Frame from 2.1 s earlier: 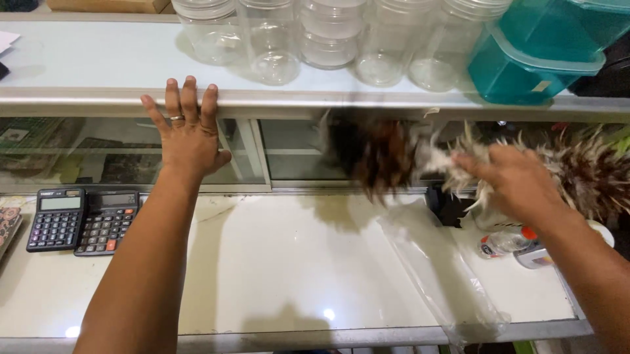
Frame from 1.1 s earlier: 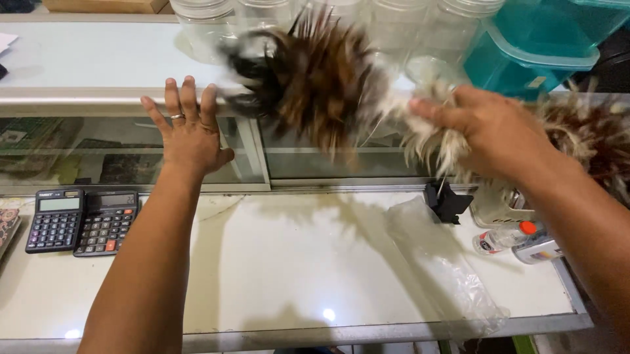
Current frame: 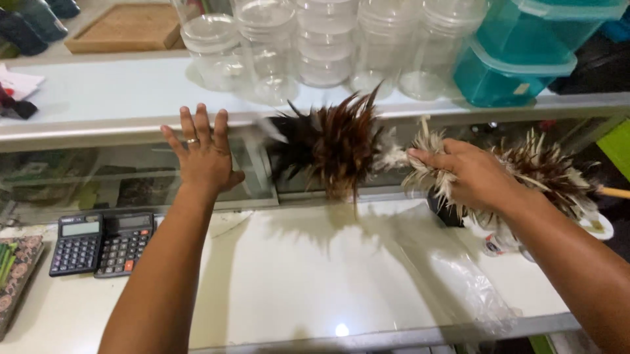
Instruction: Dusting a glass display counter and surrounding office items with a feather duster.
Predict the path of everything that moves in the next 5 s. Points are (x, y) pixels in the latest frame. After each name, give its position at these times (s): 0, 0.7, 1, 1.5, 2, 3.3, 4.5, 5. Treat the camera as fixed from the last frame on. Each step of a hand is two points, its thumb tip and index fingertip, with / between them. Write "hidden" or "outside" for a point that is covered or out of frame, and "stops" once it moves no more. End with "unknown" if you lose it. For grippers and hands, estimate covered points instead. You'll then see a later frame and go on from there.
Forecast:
feather duster: (433, 169) (464, 210) (354, 197) (323, 195) (338, 186) (363, 178) (475, 148) (478, 159)
clear plastic bag: (461, 275) (461, 275) (461, 275) (447, 266) (490, 274) (544, 281) stops
left hand: (241, 179)/(222, 113) (360, 220)/(365, 195) (329, 232)/(330, 209) (301, 211)/(317, 180) (309, 202)/(333, 175) (337, 185)/(359, 161) (438, 151)/(464, 133) (445, 163)/(470, 146)
right hand: (458, 185)/(409, 153) (498, 189)/(471, 179) (381, 215)/(383, 211) (436, 303)/(459, 288) (491, 298)/(522, 295) (441, 277)/(445, 256) (450, 277)/(457, 256) (448, 280)/(456, 258)

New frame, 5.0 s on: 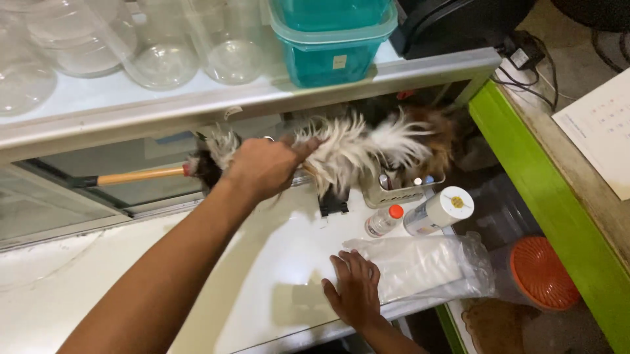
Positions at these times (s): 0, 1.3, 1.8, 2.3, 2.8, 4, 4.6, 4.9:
feather duster: (330, 152) (330, 108) (324, 143) (341, 165) (302, 156) (461, 272) outside outside
black phone stand: (334, 201) (334, 201) (334, 201) (334, 201) (334, 201) (334, 201) (335, 193) (325, 186)
left hand: (291, 162)/(319, 137) (287, 134)/(311, 95) (291, 153)/(316, 128) (307, 168)/(337, 145) (267, 171)/(286, 142) (245, 229)/(253, 206) (326, 207)/(329, 183) (314, 180)/(316, 172)
right hand: (327, 284)/(335, 258) (329, 284)/(337, 258) (357, 285)/(354, 257) (356, 287)/(353, 258) (361, 289)/(366, 261) (442, 326)/(441, 314) outside outside

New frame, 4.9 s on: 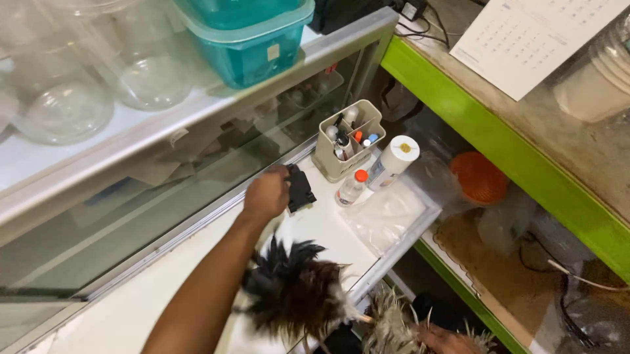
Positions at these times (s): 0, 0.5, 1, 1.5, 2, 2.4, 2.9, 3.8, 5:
feather duster: (394, 329) (340, 272) (340, 282) (337, 299) (316, 286) (363, 248) (289, 287) (286, 350) (317, 338)
black phone stand: (297, 188) (240, 214) (222, 229) (219, 229) (211, 233) (178, 253) (86, 332) (140, 282) (169, 276)
left hand: (286, 185)/(284, 178) (221, 206)/(219, 196) (202, 223)/(200, 213) (198, 223)/(195, 213) (189, 228)/(186, 217) (153, 247)/(151, 235) (56, 312)/(55, 310) (117, 269)/(113, 268) (156, 283)/(153, 269)
right hand: (426, 346)/(415, 325) (377, 305)/(362, 269) (379, 306)/(366, 285) (373, 313)/(353, 288) (354, 309)/(334, 288) (382, 262)/(379, 248) (314, 310)/(310, 277) (340, 349)/(329, 337) (357, 343)/(334, 319)

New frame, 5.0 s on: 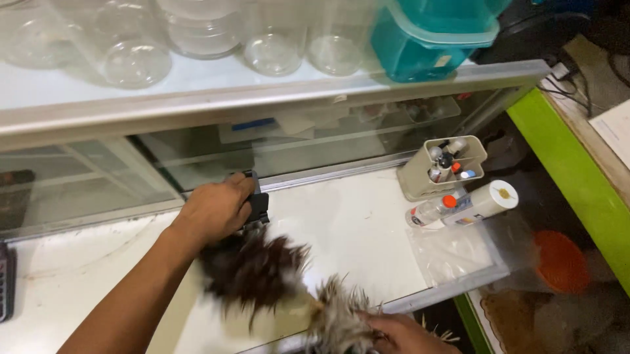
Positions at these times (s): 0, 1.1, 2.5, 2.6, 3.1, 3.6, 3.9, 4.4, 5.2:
feather duster: (340, 317) (371, 270) (403, 281) (397, 268) (386, 243) (395, 338) (413, 289) (385, 254) (303, 311)
black phone stand: (255, 204) (290, 190) (377, 192) (373, 190) (352, 181) stops
left hand: (244, 205)/(244, 193) (272, 192)/(271, 181) (351, 202)/(353, 193) (352, 202)/(354, 193) (329, 214)/(326, 182) (311, 220)/(313, 202) (302, 217)/(310, 198) (209, 245)/(206, 224) (182, 249)/(176, 233)
right hand: (376, 337)/(361, 308) (400, 315)/(389, 290) (415, 316)/(427, 290) (403, 300)/(422, 267) (387, 254)/(399, 222) (401, 353)/(394, 301) (423, 305)/(405, 263) (392, 267)/(374, 226) (323, 320)/(296, 279)

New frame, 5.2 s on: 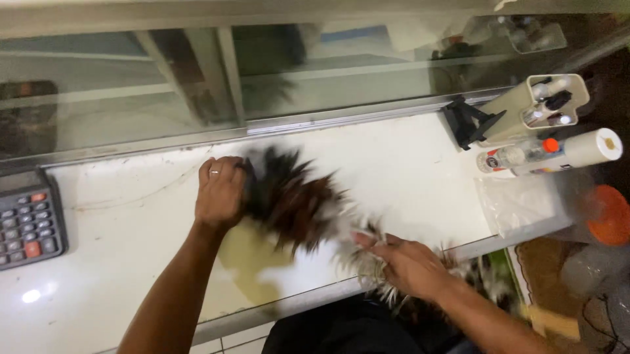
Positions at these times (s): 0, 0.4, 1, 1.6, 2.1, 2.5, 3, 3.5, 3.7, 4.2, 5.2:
feather duster: (372, 256) (386, 209) (362, 255) (365, 249) (244, 316) (254, 264) (281, 253) (343, 247) (405, 241) (367, 245) (583, 203)
left hand: (252, 183)/(245, 165) (245, 197)/(239, 180) (244, 197)/(235, 181) (238, 195)/(226, 174) outside outside outside (20, 243)/(25, 234) (79, 238)/(86, 227) (169, 190)/(171, 181) outside
right hand: (393, 265)/(366, 225) (394, 215)/(366, 211) (377, 267)/(342, 246) (380, 255)/(346, 225) (264, 308)/(216, 288) (280, 267)/(261, 234) (285, 262)/(275, 226) (340, 239)/(331, 223) (396, 234)/(397, 218) (360, 255)/(346, 196) (587, 206)/(589, 166)

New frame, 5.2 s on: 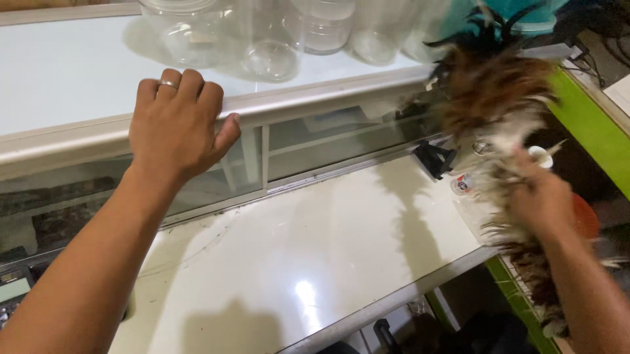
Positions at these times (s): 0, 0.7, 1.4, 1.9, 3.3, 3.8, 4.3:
feather duster: (517, 187) (625, 152) outside (580, 77) outside outside hidden
left hand: (231, 115)/(206, 104) (376, 117)/(397, 91) (420, 96)/(448, 70) (552, 170)/(529, 112) outside outside unknown
right hand: (520, 188)/(512, 161) (629, 137)/outside outside outside/(600, 35) (486, 167)/(480, 149) (487, 172)/(484, 154) (492, 180)/(487, 163)

